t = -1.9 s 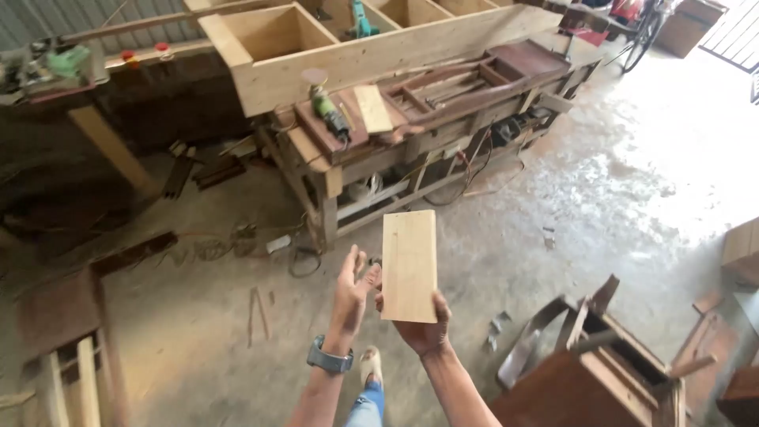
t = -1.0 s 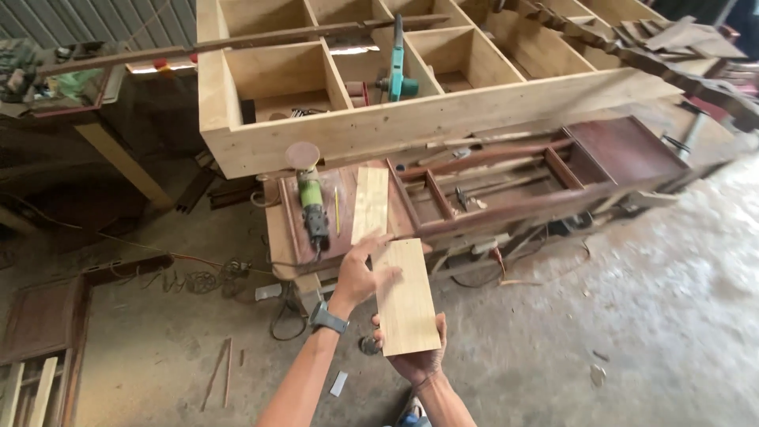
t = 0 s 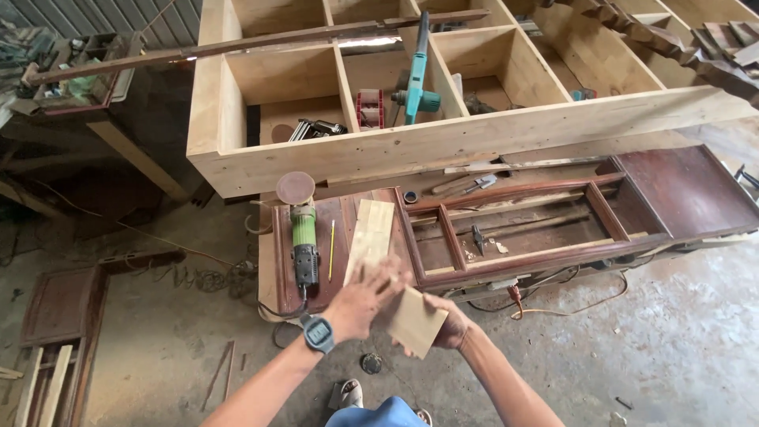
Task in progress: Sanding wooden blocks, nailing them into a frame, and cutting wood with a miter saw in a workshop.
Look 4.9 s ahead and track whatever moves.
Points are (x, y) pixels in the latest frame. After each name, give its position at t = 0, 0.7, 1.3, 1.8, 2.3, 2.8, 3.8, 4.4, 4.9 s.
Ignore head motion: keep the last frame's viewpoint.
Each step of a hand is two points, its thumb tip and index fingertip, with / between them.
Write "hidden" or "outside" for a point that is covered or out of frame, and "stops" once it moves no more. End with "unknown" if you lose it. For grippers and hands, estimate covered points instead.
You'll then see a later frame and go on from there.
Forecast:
short pale wooden block: (415, 320) (434, 229) (448, 213) (448, 211) (452, 211) (452, 211) (452, 211) (452, 211) (453, 226)
green angle grinder with sanding disc: (304, 232) (304, 232) (304, 232) (304, 232) (303, 229) (300, 232) (511, 327) (522, 307) (506, 394)
left hand: (365, 320)/(413, 274) (452, 245)/(413, 226) (467, 229)/(432, 215) (466, 225)/(426, 209) (330, 252)/(291, 251) (317, 263)/(304, 255) (454, 338)/(450, 334) (464, 294)/(460, 299) (464, 192)/(455, 185)
right hand: (424, 301)/(391, 306) (514, 336)/(482, 331) (567, 345)/(542, 347) (567, 352)/(544, 358) (557, 348)/(535, 351) (500, 334)/(483, 323) (535, 321)/(526, 310) (540, 307)/(536, 302) (538, 397)/(523, 386)

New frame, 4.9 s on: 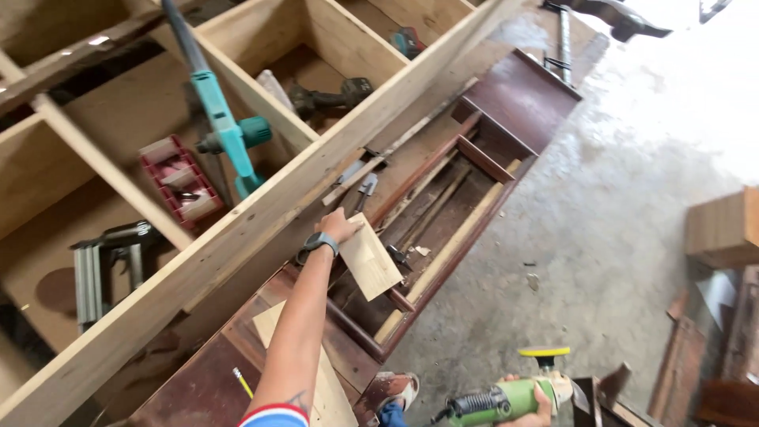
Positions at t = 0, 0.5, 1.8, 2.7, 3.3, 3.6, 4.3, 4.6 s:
short pale wooden block: (369, 257) (287, 279) (183, 422) outside outside outside outside (183, 422)
green angle grinder with sanding disc: (512, 400) hidden (265, 404) (259, 389) (259, 385) (253, 395) (255, 388) (260, 391)
left hand: (361, 221)/(344, 213) (234, 279)/(233, 275) outside outside outside outside outside outside

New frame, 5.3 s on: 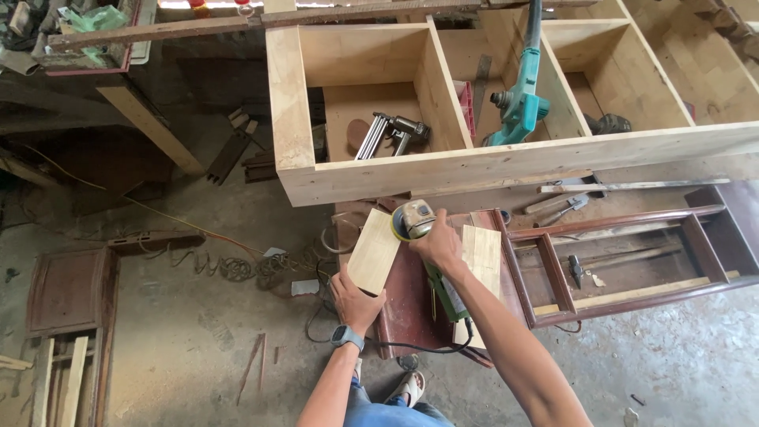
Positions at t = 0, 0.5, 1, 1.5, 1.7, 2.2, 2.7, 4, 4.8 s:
short pale wooden block: (372, 251) (373, 250) (370, 251) (369, 257) (370, 257) (370, 251) (373, 250) (396, 257) (396, 257)
green angle grinder with sanding disc: (435, 267) (448, 282) (437, 272) (425, 272) (426, 266) (424, 277) (435, 257) (475, 324) (493, 311)
left hand: (381, 294)/(345, 264) (378, 293)/(344, 261) (380, 293)/(344, 263) (379, 297)/(345, 265) (379, 298)/(345, 265) (378, 292)/(347, 256) (375, 293)/(346, 255) (344, 281)/(346, 284) (425, 353)/(444, 345)
right hand: (405, 245)/(433, 221) (422, 259)/(444, 231) (413, 255)/(431, 227) (395, 252)/(415, 225) (398, 249)/(416, 222) (393, 264)/(410, 232) (408, 239)/(433, 215) (486, 296)/(508, 294) (501, 289)/(499, 285)

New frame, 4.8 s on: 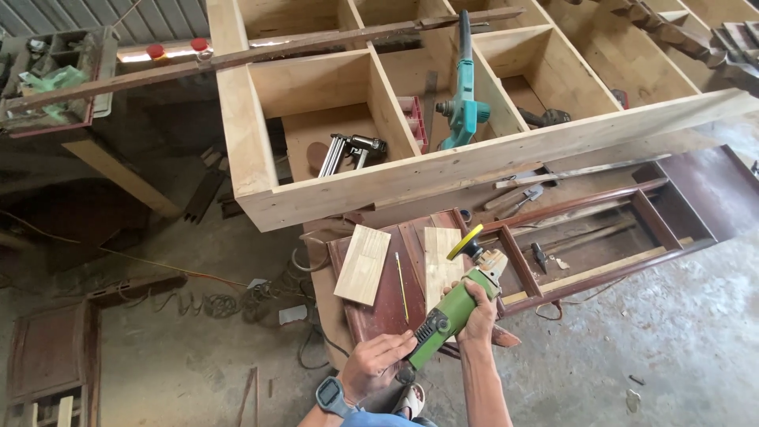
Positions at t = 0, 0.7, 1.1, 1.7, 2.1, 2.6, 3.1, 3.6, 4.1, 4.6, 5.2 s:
short pale wooden block: (363, 264) (363, 264) (369, 262) (559, 334) (529, 291) (512, 262) (507, 262) (503, 262) (502, 265) stops
green angle grinder with sanding disc: (458, 302) (346, 292) (327, 267) (368, 267) (374, 267) (366, 272) (371, 270) stops
left hand: (400, 353)/(415, 341) (355, 335)/(351, 316) (337, 316)/(319, 301) (392, 306)/(365, 296) (402, 304)/(370, 293) (392, 302)/(361, 293) (400, 299)/(354, 285) (505, 315)/(504, 280) (512, 301)/(505, 275) (512, 303)/(511, 277) (507, 305)/(502, 275)
right hand: (466, 282)/(465, 279) (374, 300)/(385, 276) (345, 288)/(388, 267) (588, 370)/(536, 334) (523, 331)/(534, 292) (504, 294)/(510, 264) (500, 293)/(506, 265) (497, 294)/(503, 267) (513, 288)/(522, 260) (508, 281)/(506, 265) (508, 290)/(509, 264)

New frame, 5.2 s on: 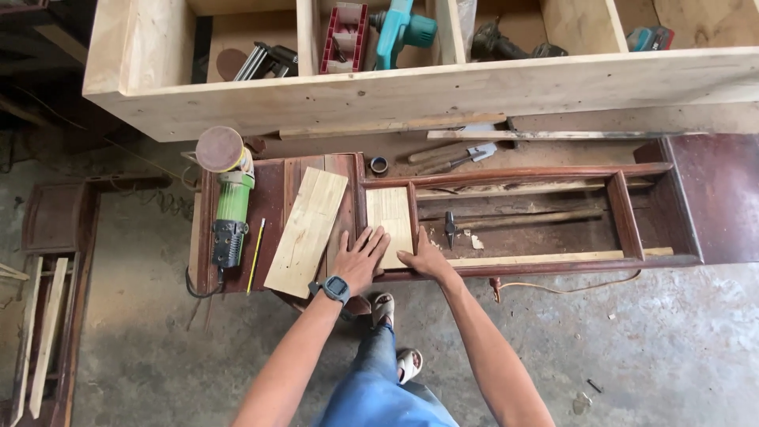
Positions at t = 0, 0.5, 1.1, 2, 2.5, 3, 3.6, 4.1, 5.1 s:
hammer with long wooden handle: (505, 222) (505, 222) (505, 222) (505, 222) (505, 222) (454, 189) (453, 192) (449, 201) (453, 234)
left hand: (383, 269)/(389, 236) (383, 270)/(380, 243) (395, 238)/(384, 210) (405, 241)/(388, 201) (401, 256)/(375, 240) (382, 263)/(381, 281) (381, 263)/(377, 278) (380, 263)/(377, 275) (377, 258)/(375, 274)
right hand: (394, 254)/(419, 227) (389, 263)/(421, 228) (401, 232)/(419, 222) (397, 204)/(411, 209) (493, 228)/(491, 215) (448, 194)/(450, 196) (447, 198)/(448, 199) (444, 207)/(448, 210) (452, 239)/(455, 238)

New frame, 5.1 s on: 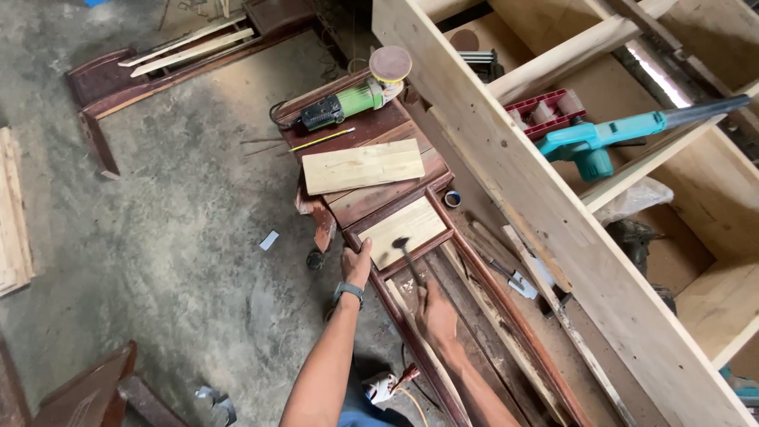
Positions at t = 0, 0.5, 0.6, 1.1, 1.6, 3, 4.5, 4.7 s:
hammer with long wooden handle: (422, 288) (456, 275) (451, 275) (434, 285) (415, 299) (454, 268) (420, 295) (453, 270)
left hand: (366, 239)/(353, 249) (380, 253)/(349, 256) (380, 253)/(349, 257) (376, 248)/(347, 256) (373, 246)/(352, 252) (372, 245)/(351, 252) (369, 268)/(374, 232) (359, 279)/(379, 239)
right hand: (418, 291)/(421, 296) (444, 275)/(445, 281) (442, 275)/(443, 282) (428, 286)/(430, 294) (409, 307)/(415, 311) (445, 270)/(447, 278) (414, 302)/(419, 307) (442, 278)/(443, 287)

